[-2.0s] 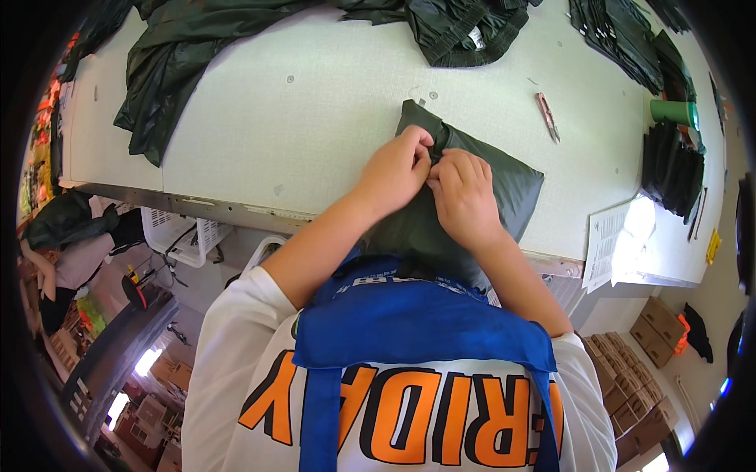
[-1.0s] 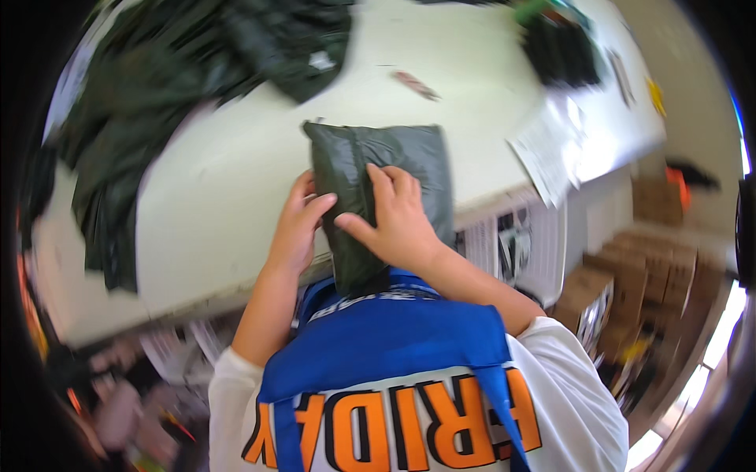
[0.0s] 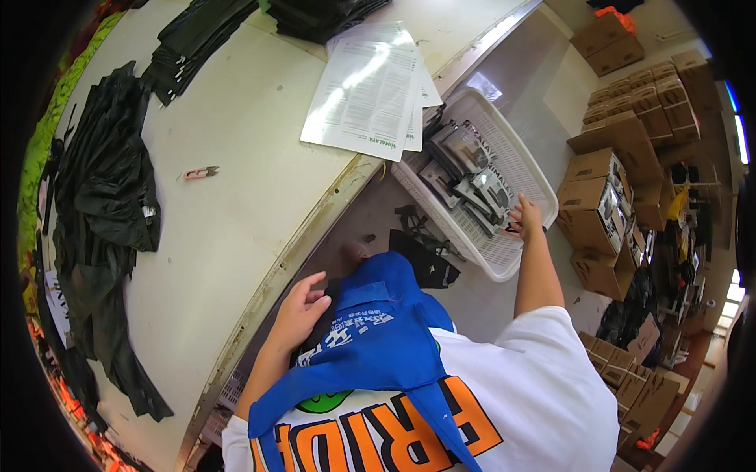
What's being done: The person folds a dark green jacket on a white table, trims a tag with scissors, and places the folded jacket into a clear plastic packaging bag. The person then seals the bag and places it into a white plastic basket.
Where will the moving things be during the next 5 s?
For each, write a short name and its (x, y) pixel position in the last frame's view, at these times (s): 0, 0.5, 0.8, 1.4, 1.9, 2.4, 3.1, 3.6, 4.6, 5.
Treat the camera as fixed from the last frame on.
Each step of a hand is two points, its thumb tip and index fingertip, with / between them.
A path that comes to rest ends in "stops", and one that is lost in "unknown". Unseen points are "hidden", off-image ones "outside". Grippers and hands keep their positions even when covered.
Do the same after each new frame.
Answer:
dark green jacket pouch with clear printed front: (463, 146) (463, 146) (463, 146) (468, 149) (528, 149) (293, 239) (230, 281) (209, 273) (160, 285) (190, 287)
left hand: (327, 302)/(323, 277) (335, 265)/(323, 231) (343, 167)/(328, 138) (360, 139)/(329, 116) (347, 154)/(326, 129) (225, 236)/(252, 203) (189, 279)/(202, 270) (190, 272)/(186, 276) (172, 331)/(156, 327) (180, 349)/(178, 328)
right hand: (518, 194)/(521, 200) (464, 214)/(463, 216) (460, 187)/(456, 190) (476, 172)/(473, 174) (527, 178)/(538, 181) (329, 318)/(327, 319) (187, 259)/(186, 253) (244, 328)/(240, 323) (206, 325)/(172, 311) (190, 320)/(167, 317)

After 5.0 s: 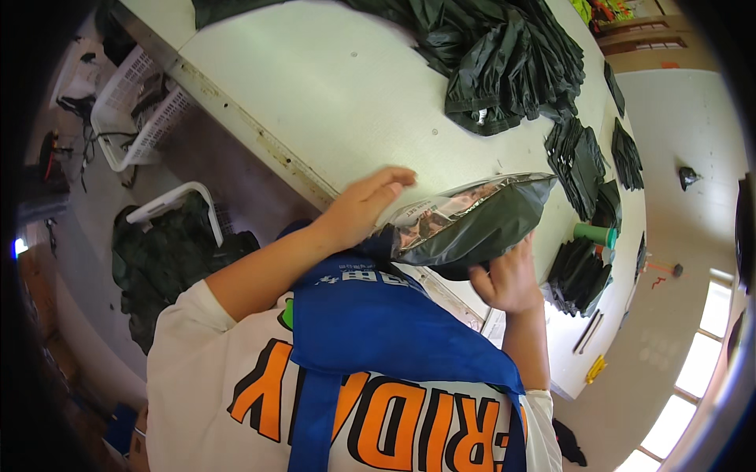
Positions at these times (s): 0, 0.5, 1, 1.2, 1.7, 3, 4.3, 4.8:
dark green jacket pouch with clear printed front: (467, 224) (478, 234) (468, 213) (469, 219) (475, 238) (428, 197) (406, 169) (406, 166)
left hand: (401, 180)/(415, 174) (409, 192)/(433, 198) (411, 196)/(429, 196) (416, 201)/(430, 199) (435, 218)/(444, 208) (364, 152)/(398, 157) (364, 152)/(362, 155) (365, 146)/(365, 145)
right hand: (474, 260)/(475, 217) (480, 259)/(479, 237) (466, 240)/(465, 202) (473, 245)/(467, 220) (479, 269)/(466, 257) (402, 201)/(434, 197) (375, 174)/(389, 149) (356, 174)/(362, 169)

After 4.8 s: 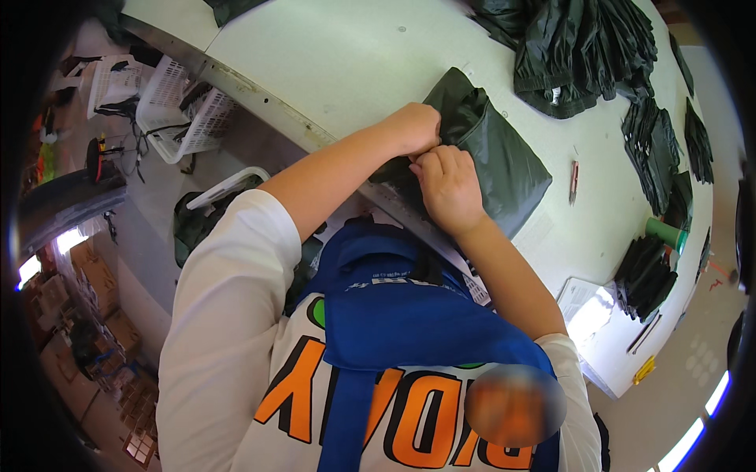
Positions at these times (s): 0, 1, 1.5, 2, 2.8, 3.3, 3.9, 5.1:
dark green jacket pouch with clear printed front: (472, 159) (470, 183) (485, 189) (533, 378) hidden hidden hidden hidden
loose dark green jacket: hidden hidden hidden hidden hidden (243, 314) (190, 366) outside
left hand: (427, 134)/(427, 132) (429, 228)/(423, 223) (444, 180)/(435, 150) (499, 363)/(528, 352) (406, 281)/(407, 269) (274, 290)/(251, 299) (223, 393)/(213, 371) (131, 211)/(183, 146)
right hand: (416, 170)/(423, 166) (485, 121)/(490, 121) (471, 197)/(505, 182) (535, 424)/(544, 411) (510, 350)/(507, 353) (459, 296)/(461, 288) (267, 321)/(226, 290) unknown

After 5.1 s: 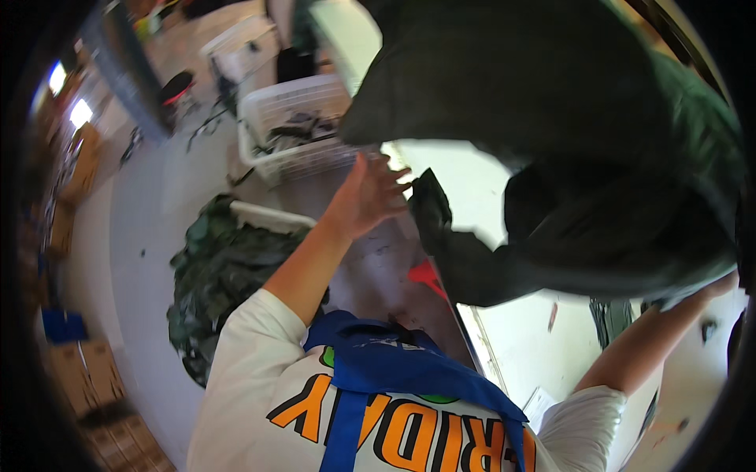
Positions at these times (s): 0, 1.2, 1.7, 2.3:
loose dark green jacket: (555, 142) (628, 233) (547, 189) (571, 198)
left hand: (356, 151)/(398, 158) (635, 52)/(633, 61) (439, 173)/(424, 158) (531, 249)/(559, 224)
right hand: (707, 219)/(701, 179) (708, 191)/(712, 191) (576, 263)/(601, 248) (614, 238)/(618, 227)

